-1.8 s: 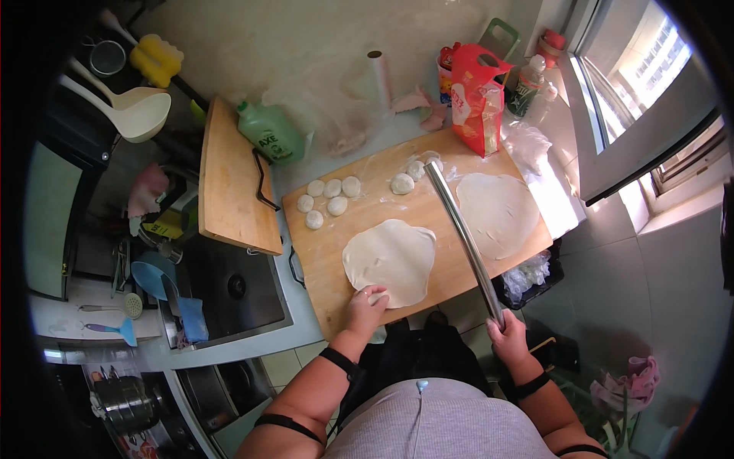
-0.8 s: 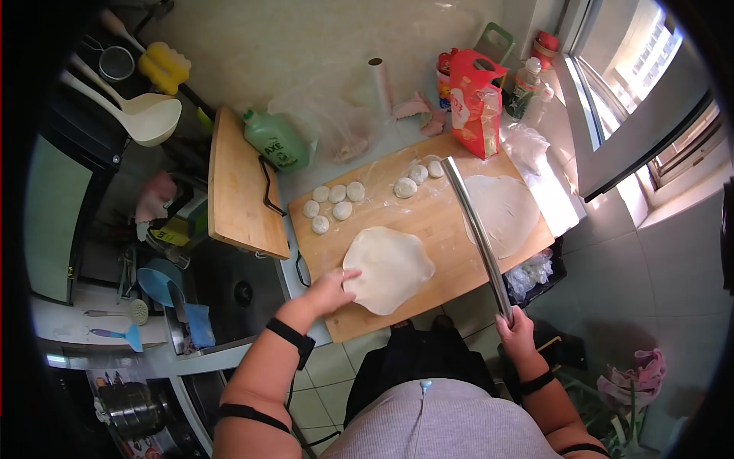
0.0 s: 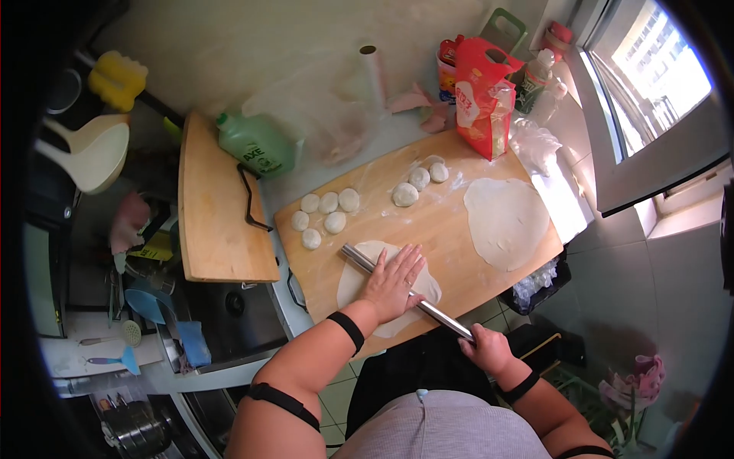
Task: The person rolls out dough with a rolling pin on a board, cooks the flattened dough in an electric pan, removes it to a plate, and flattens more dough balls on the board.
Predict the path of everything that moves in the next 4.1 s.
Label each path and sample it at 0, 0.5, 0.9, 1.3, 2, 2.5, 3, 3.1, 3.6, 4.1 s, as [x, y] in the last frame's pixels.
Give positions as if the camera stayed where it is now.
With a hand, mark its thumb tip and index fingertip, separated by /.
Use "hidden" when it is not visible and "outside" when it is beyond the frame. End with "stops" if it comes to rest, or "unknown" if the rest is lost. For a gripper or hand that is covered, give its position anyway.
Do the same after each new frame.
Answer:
steel rolling pin: [409, 295] [429, 265] [439, 259] [420, 288] [450, 264] [412, 295] [377, 331] [377, 337] [426, 228] [417, 230]
left hand: [421, 297]/[422, 258] [452, 232]/[456, 197] [448, 190]/[449, 157] [439, 299]/[442, 261] [524, 267]/[527, 223] [450, 278]/[432, 236] [368, 348]/[359, 317] [354, 358]/[347, 333] [343, 316]/[330, 316] [339, 384]/[331, 380]
right hand: [462, 341]/[473, 336] [476, 318]/[487, 312] [482, 313]/[485, 316] [462, 342]/[471, 342] [482, 336]/[491, 330] [460, 353]/[467, 341] [443, 376]/[448, 366] [445, 372]/[450, 362] [469, 292]/[480, 288] [470, 278]/[474, 267]

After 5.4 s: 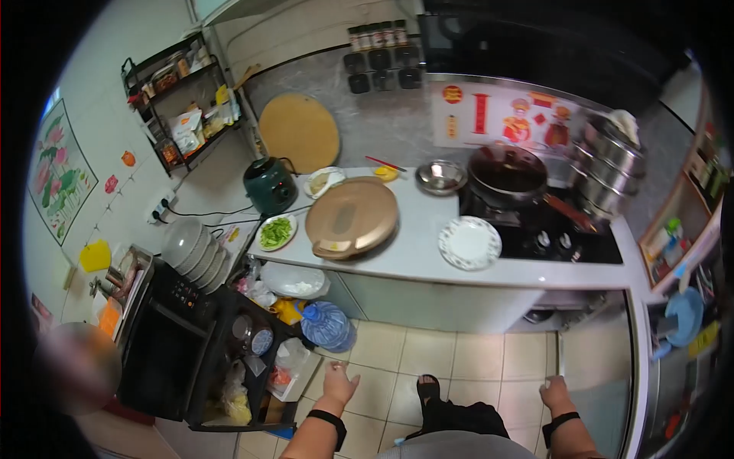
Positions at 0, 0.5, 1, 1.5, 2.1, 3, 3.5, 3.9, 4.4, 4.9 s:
cooked flatbread: hidden hidden [315, 184] [327, 178] [307, 142] [327, 171] [324, 173] [325, 179] [324, 179] [329, 185]
bronze electric pan lid: [352, 215] [346, 204] [325, 163] [345, 136] [344, 136] [346, 133] [345, 131] stops
left hand: [360, 378]/[346, 363] [318, 262]/[320, 250] [304, 178]/[305, 176] [328, 102]/[331, 93] [329, 101]/[332, 95] [333, 96]/[336, 90] stops
right hand: [541, 389]/[548, 381] [417, 257]/[414, 248] [408, 242]/[409, 236] [369, 214]/[382, 216] [342, 187]/[343, 183] [369, 215]/[372, 213] [364, 220]/[367, 219] [356, 234]/[356, 231] [355, 236]/[353, 231] [368, 208]/[376, 204]

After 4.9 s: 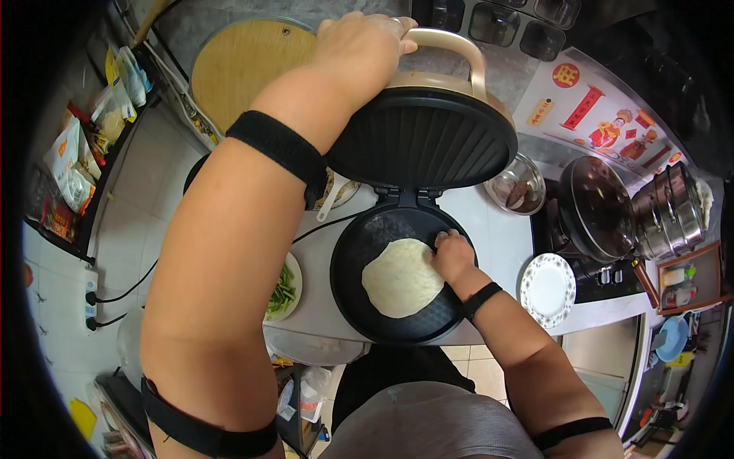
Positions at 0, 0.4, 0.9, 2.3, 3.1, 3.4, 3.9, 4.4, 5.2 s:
cooked flatbread: [403, 278] [405, 284] [550, 293] stops
bronze electric pan lid: [421, 135] [418, 137] [418, 130] [414, 122] stops
left hand: [410, 42]/[409, 26] [401, 43]/[407, 24] [399, 28]/[402, 10] [523, 270]/[541, 255] [551, 414]/[549, 407] [585, 425]/[582, 421] outside outside unknown
right hand: [432, 254]/[439, 243] [433, 259]/[435, 254] [571, 301]/[574, 303] [535, 408]/[532, 414] outside outside outside outside unknown

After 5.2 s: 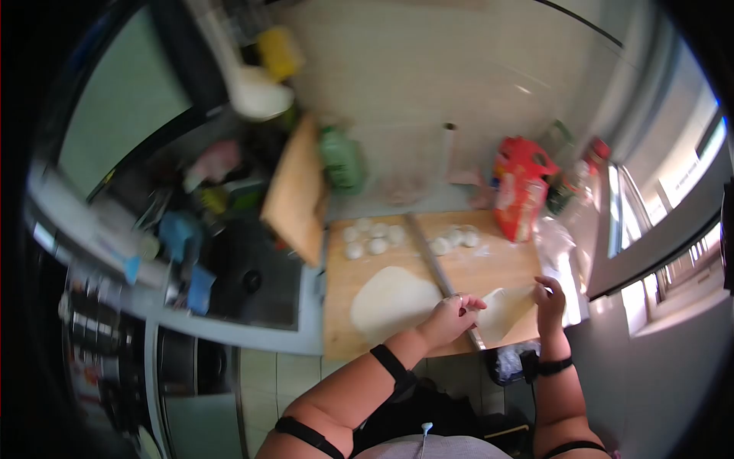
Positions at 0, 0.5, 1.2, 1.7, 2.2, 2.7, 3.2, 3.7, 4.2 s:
thin rolled dough sheet: [506, 312] [195, 442] outside hidden outside outside outside hidden hidden
left hand: [476, 314]/[483, 308] [175, 452]/[174, 441] unknown
right hand: [537, 285]/[536, 278] [197, 420]/[191, 415] outside outside outside unknown

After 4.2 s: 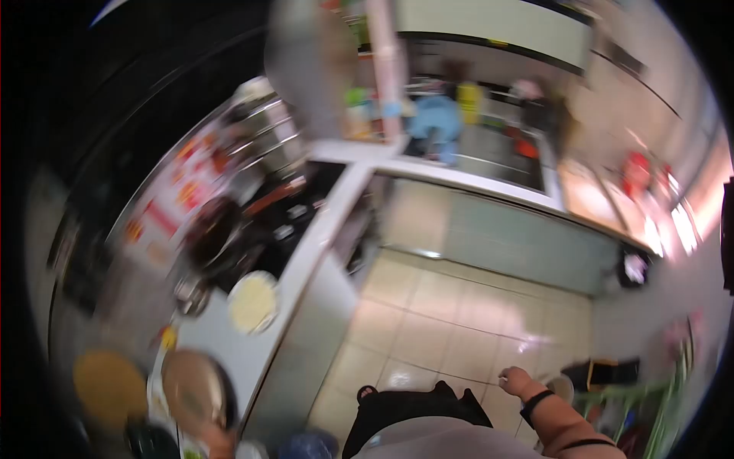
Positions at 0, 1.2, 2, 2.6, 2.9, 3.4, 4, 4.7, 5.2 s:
steel rolling pin: [609, 197] [609, 197] [616, 185] [640, 205] [640, 210] [640, 213] [644, 216] [620, 192] [616, 193]
rolled dough sheet: [589, 201] [589, 201] [594, 203] [597, 203] [597, 206] [609, 206] [632, 216] stops
dough ball: hidden [607, 184] [607, 184] [607, 184] [607, 184] [607, 184] [607, 184] [590, 180] [575, 176]
dough ball: hidden [616, 189] [616, 189] [616, 189] [616, 189] [616, 189] [605, 186] [589, 183] [593, 187]
left hand: [226, 424]/[216, 421] [562, 228]/[558, 227] [600, 210]/[601, 201] [607, 202]/[607, 197] [605, 200]/[604, 197] [621, 209]/[619, 210] [628, 194]/[629, 189] [586, 189]/[588, 181] [591, 195]/[592, 188]
right hand: [499, 382]/[500, 378] [623, 253]/[625, 251] [629, 213]/[629, 210] [652, 236]/[654, 228] [652, 241]/[655, 232] [652, 244]/[655, 237] [655, 246]/[657, 239] [634, 221]/[635, 216] [627, 222]/[629, 218]

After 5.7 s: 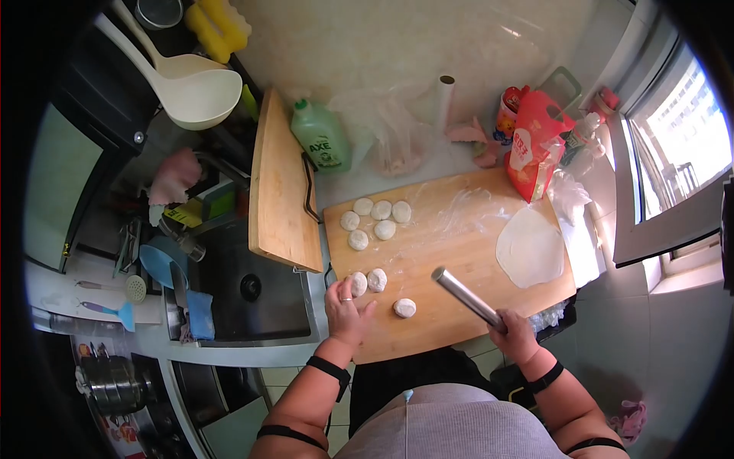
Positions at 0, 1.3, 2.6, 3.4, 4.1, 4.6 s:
steel rolling pin: [470, 299] [434, 314] [468, 341] [495, 325] [489, 345] [489, 347]
dough ball: [357, 283] [388, 250] stops
dough ball: [376, 280] [376, 280] [419, 280] [422, 281] [426, 282] [436, 276]
dough ball: [405, 308] [391, 300] [420, 288] [422, 288] [424, 288] hidden
left hand: [378, 309]/[361, 278] [391, 303]/[386, 289] [416, 284]/[412, 270] [457, 284]/[454, 243] [419, 285]/[409, 271] [446, 280]/[445, 247]
right hand: [492, 328]/[497, 314] [424, 327]/[403, 323] [467, 346]/[447, 335] [496, 332]/[481, 318] [493, 348]/[479, 336] [490, 351]/[477, 338]

